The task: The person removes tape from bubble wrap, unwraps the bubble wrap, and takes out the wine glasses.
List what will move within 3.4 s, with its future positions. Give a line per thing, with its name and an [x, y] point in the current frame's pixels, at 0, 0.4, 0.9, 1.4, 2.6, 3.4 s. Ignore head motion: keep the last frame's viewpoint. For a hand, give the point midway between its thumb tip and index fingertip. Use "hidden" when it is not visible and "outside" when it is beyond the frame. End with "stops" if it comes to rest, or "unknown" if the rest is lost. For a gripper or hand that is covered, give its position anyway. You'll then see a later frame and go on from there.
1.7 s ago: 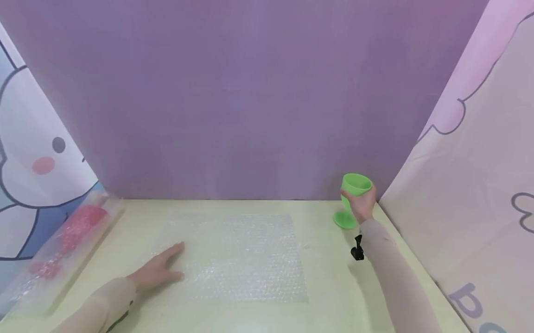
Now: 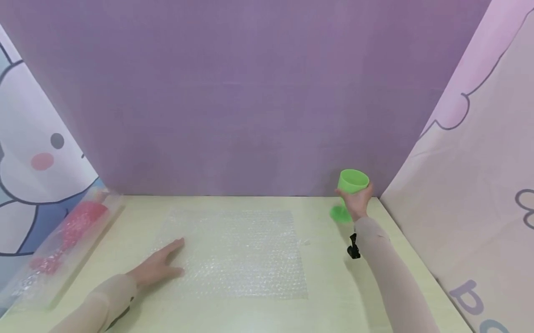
clear bubble wrap sheet: [224, 253] [224, 253] [224, 253] [223, 252] [246, 232] [248, 227]
right hand: [353, 185] [341, 203] [283, 243] [280, 277] [296, 256] [298, 251]

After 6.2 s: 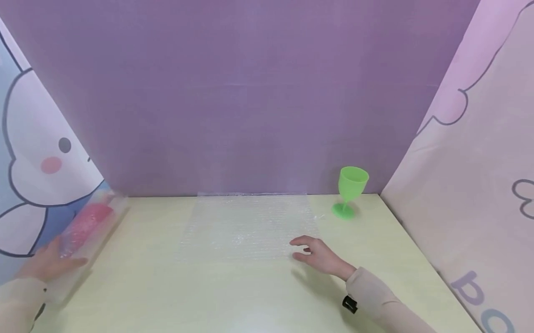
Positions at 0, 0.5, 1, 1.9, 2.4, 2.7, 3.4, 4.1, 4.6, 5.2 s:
clear bubble wrap sheet: [77, 245] [77, 245] [121, 244] [206, 241] [239, 247] [246, 246] [261, 256] stops
red plastic wine glass: [80, 236] [79, 236] [123, 233] [208, 228] [241, 234] [246, 234] [260, 244] stops
right hand: [289, 250] [291, 251] [288, 254] [255, 254] [249, 251] [255, 249] [274, 256] stops

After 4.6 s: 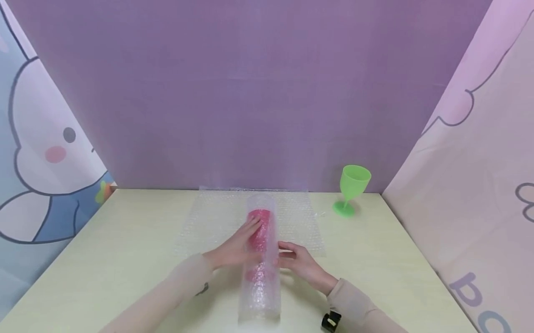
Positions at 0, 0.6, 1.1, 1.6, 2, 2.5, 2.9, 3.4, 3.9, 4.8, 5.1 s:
clear bubble wrap sheet: [260, 253] [262, 254] [263, 254] [264, 254] [263, 254] [263, 254] [263, 253] [263, 254] [265, 254] [272, 257] [273, 257]
right hand: [273, 252] [275, 252] [266, 235] [265, 239] [267, 239] [268, 238] [268, 236] [270, 235] [276, 236] [298, 243] [303, 246]

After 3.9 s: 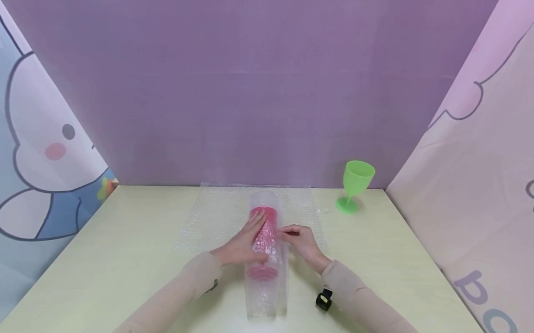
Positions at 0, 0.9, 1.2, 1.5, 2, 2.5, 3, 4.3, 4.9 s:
red plastic wine glass: [264, 239] [263, 240] [263, 239] [263, 239] [264, 239] [263, 239] [263, 238] [255, 238] [246, 238]
left hand: [266, 236] [266, 236] [266, 236] [266, 236] [267, 236] [267, 236] [263, 235] [270, 263] [252, 271]
right hand: [277, 233] [300, 241] [305, 243] [305, 239] [286, 245] [281, 249] stops

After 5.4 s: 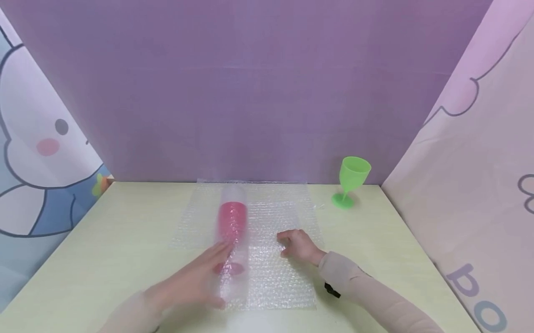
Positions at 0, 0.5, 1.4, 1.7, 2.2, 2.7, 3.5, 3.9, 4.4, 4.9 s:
clear bubble wrap sheet: [255, 249] [252, 249] [246, 250] [243, 250] [238, 252] [235, 252] stops
left hand: [228, 272] [217, 270] [186, 270] [178, 266] [160, 256] [153, 260] [187, 252] stops

